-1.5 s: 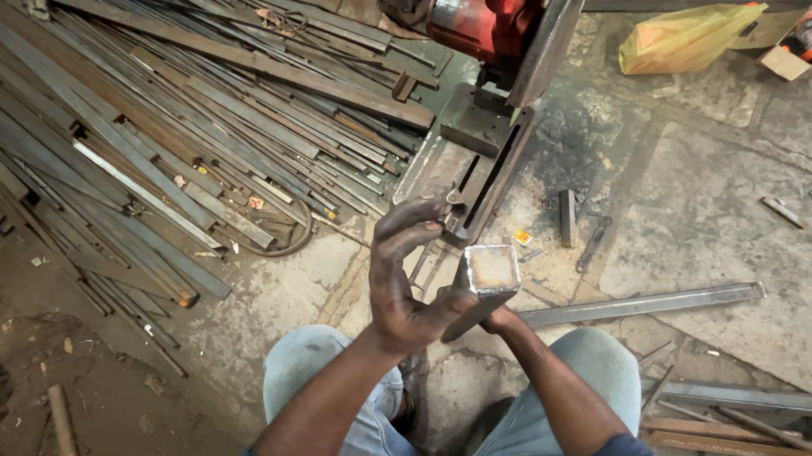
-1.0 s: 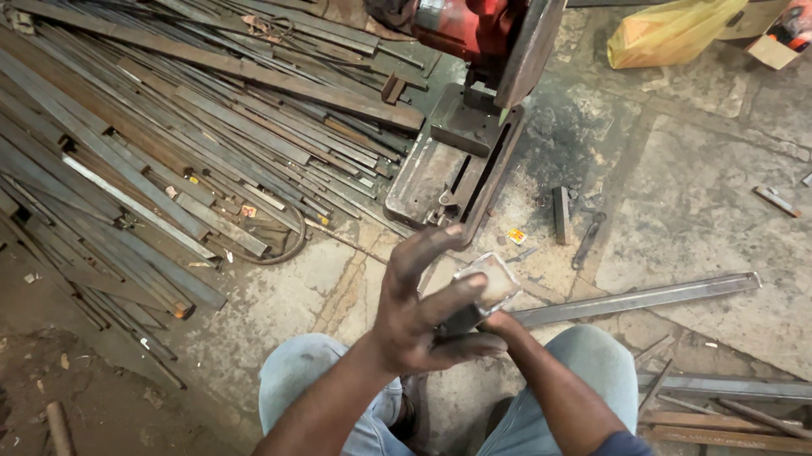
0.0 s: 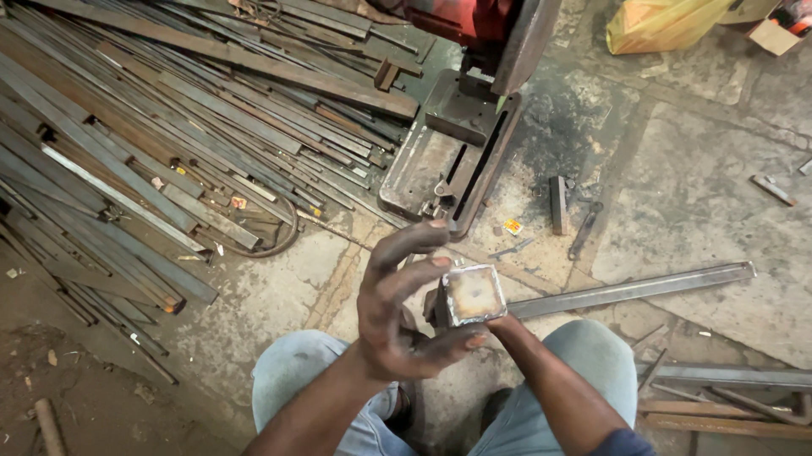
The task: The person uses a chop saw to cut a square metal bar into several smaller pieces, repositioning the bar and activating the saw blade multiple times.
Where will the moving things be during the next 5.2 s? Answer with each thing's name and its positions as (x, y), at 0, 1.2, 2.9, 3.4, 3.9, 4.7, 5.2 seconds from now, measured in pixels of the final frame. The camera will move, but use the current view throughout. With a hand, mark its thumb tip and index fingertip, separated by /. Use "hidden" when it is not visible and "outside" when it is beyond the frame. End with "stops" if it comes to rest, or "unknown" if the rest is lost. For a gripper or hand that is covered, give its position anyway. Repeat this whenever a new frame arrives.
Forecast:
square steel tube with capped end: (464, 304) (480, 309) (505, 245) (498, 245) (490, 247) (474, 243) (467, 243)
left hand: (485, 337)/(443, 263) (500, 347)/(469, 261) unknown
right hand: (451, 302)/(436, 286) (487, 313)/(463, 293) (525, 227)/(497, 236) (516, 228)/(488, 241) (509, 224)/(480, 237) (474, 204)/(483, 193) (471, 206)/(487, 193)

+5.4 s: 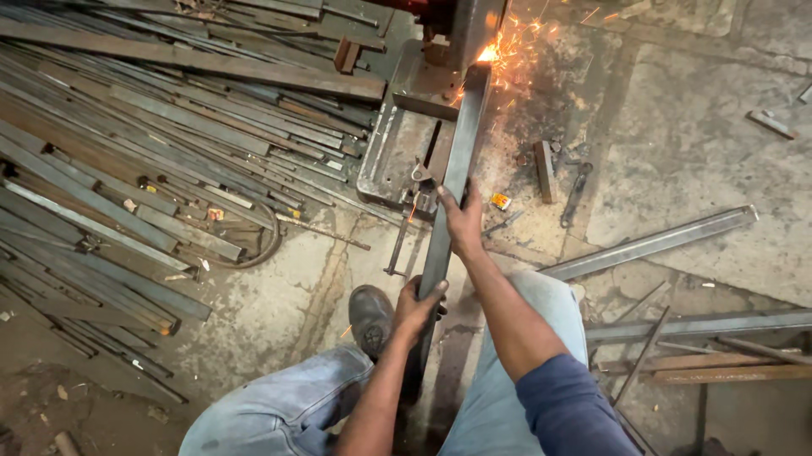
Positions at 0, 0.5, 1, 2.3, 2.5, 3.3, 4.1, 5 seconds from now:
left hand: (447, 284)/(440, 285) (444, 288)/(440, 280) (443, 298)/(422, 279) (445, 297)/(436, 289) (439, 295)/(438, 293) (440, 300)/(428, 285) (438, 303)/(430, 294) (463, 322)/(431, 308)
right hand: (441, 190)/(456, 173) (433, 208)/(473, 167) (423, 208)/(470, 167) (435, 202)/(459, 170) (431, 202)/(463, 167) (427, 203)/(464, 168) (427, 198)/(465, 165) (452, 246)/(453, 220)

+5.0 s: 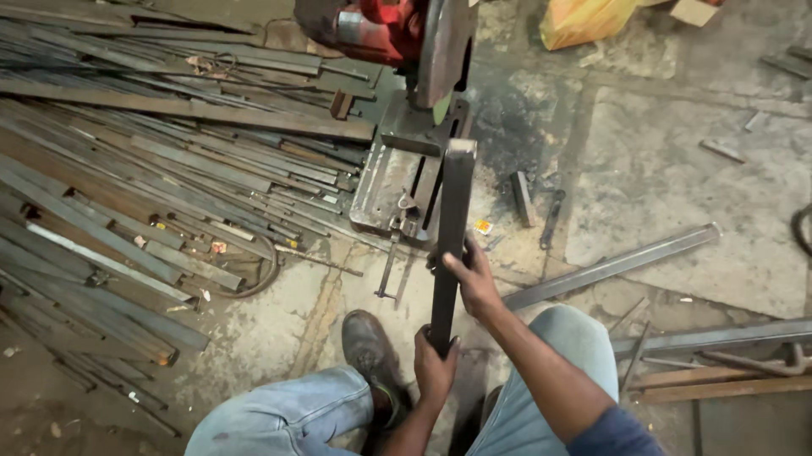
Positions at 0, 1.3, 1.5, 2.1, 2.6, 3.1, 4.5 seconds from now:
square steel tube with capped end: (449, 260) (611, 141) (610, 137) (606, 119) (614, 210) (600, 247) (598, 238)
left hand: (459, 341)/(429, 327) (368, 298)/(373, 249) (367, 295)/(371, 245) (345, 301)/(346, 250) (420, 261)/(430, 216) (413, 274)/(423, 236) (495, 280)/(513, 250)
right hand: (444, 258)/(446, 238) (529, 135)/(530, 98) (526, 128)/(526, 92) (533, 124)/(525, 89) (539, 207)/(543, 204) (529, 274)/(506, 256) outside

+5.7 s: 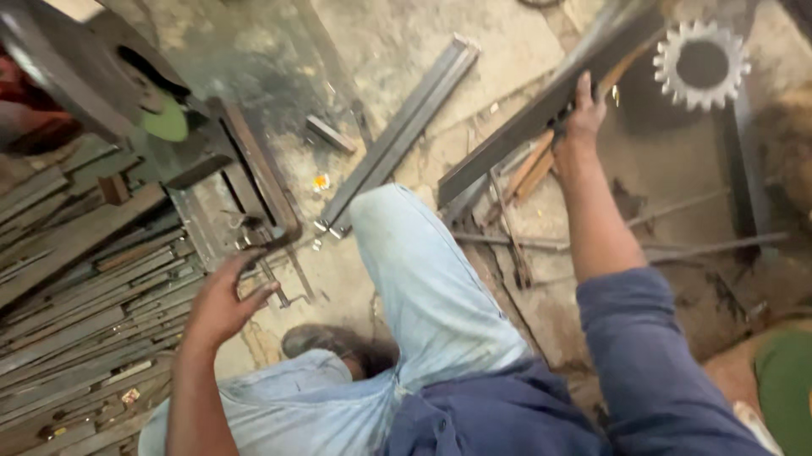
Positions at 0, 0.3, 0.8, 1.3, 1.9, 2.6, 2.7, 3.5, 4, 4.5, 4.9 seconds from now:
square steel tube with capped end: (743, 171) (743, 171) (743, 171) (743, 171) (779, 80) (783, 97) (789, 102) outside (308, 40) (285, 5) outside
dark steel bar: (548, 111) (543, 161) (575, 312) stops
long thin steel rod: (672, 251) (672, 251) (672, 251) (660, 253) (685, 280) stops
left hand: (276, 286)/(255, 251) (267, 294)/(245, 255) (323, 230)/(310, 198) (350, 196)/(351, 177) (325, 208)/(320, 189) (315, 179)/(310, 151) (316, 171)/(309, 142) (483, 74)/outside (363, 59)/(294, 1) (358, 68)/outside (351, 124)/(265, 74)
right hand: (585, 77)/(582, 72) (547, 126)/(552, 119) (575, 233)/(585, 236) (672, 230)/(708, 224) (733, 244)/(794, 231) (700, 215)/(720, 217) (692, 213)/(713, 216) (602, 231)/(622, 190) (416, 241)/(431, 182) (390, 234)/(396, 177) (370, 133)/(364, 64)

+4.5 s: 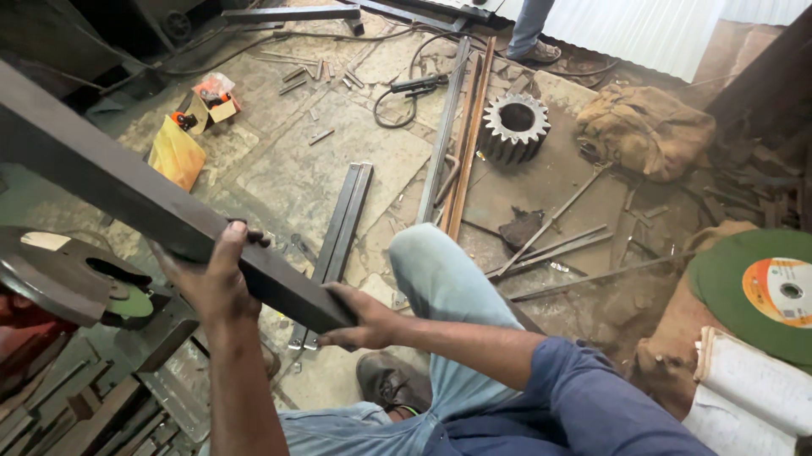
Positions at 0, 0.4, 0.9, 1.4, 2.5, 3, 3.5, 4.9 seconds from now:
square steel tube with capped end: (165, 213) (155, 212) (224, 281) (195, 319) (267, 398) (239, 420) (228, 434) (233, 435)
left hand: (236, 230)/(158, 208) (260, 270)/(178, 262) (311, 324)/(250, 318) (295, 349)/(252, 352) (302, 395)/(299, 398) (318, 410)/(297, 433) (313, 433)/(289, 455) (315, 434)/(311, 448)
right hand: (326, 344)/(318, 295) (267, 270)/(251, 224) (221, 287)/(219, 268) (186, 334)/(192, 317) (228, 375)/(242, 384) (200, 400)/(211, 397) (189, 413)/(196, 407) (207, 414)/(190, 387)

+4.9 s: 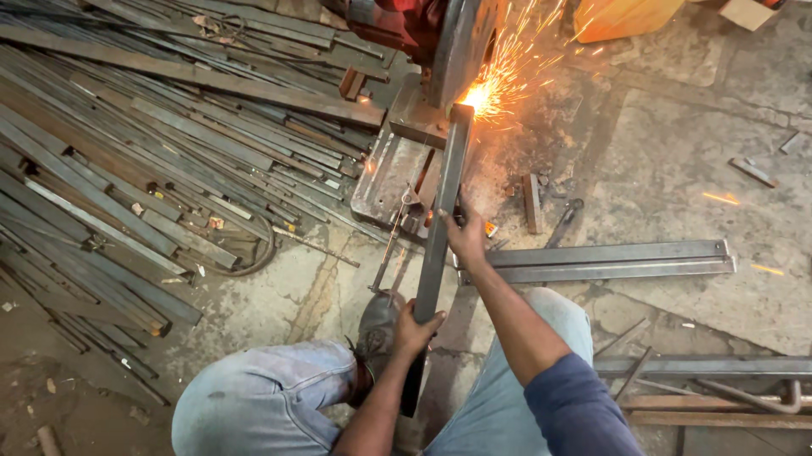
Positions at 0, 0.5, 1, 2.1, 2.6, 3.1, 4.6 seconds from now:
left hand: (444, 315)/(428, 308) (445, 314)/(423, 303) (448, 313)/(438, 309) (437, 313)/(418, 303) (446, 315)/(423, 304) (443, 314)/(421, 303) (432, 304)/(418, 294)

